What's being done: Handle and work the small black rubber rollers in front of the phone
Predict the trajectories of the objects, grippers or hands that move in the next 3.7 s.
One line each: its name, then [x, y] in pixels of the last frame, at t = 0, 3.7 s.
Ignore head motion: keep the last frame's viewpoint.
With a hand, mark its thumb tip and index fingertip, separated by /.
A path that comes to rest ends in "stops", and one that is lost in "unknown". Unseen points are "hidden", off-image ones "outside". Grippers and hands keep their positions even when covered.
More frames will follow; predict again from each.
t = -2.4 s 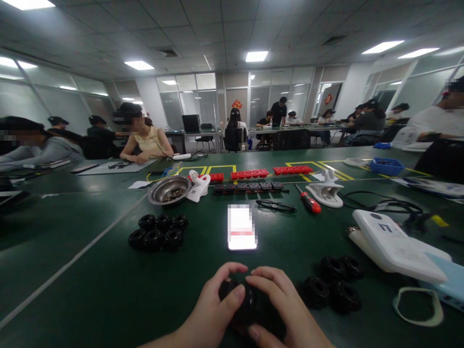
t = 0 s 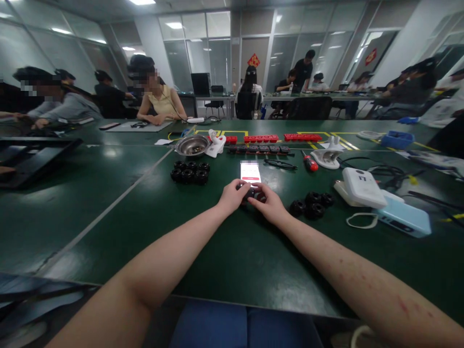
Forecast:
left hand: [250, 184]/[249, 186] [260, 194]/[256, 191]

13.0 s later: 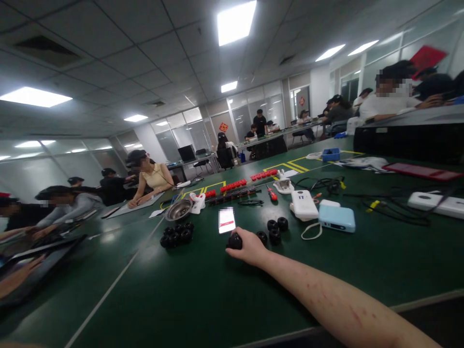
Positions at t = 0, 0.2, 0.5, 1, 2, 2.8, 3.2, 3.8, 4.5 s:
black rubber roller assembly: [234, 243] [230, 242] [226, 241] [224, 242] [219, 241] stops
right hand: [228, 252]/[232, 240] [224, 252]/[228, 241] [222, 247]/[223, 237] [224, 251]/[217, 232] [223, 245]/[215, 233] [224, 242]/[225, 231] [224, 246]/[220, 227] [223, 245]/[223, 229] [224, 245]/[219, 233]

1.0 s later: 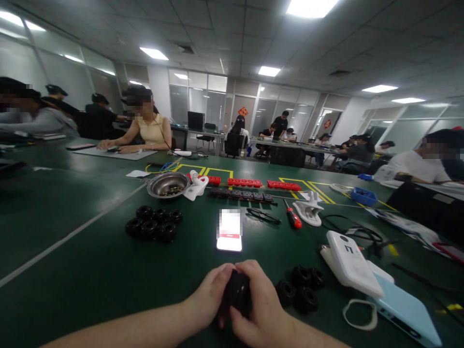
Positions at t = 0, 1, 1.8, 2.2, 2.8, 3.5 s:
black rubber roller assembly: [236, 291] [227, 283] [229, 276] [229, 277] [228, 275] [229, 280]
left hand: [233, 262]/[242, 279] [230, 259]/[236, 265] stops
right hand: [232, 308]/[232, 269] [234, 296]/[227, 269] [236, 288]/[238, 263] [233, 294]/[236, 258] [231, 291]/[237, 260] [233, 291]/[230, 266]

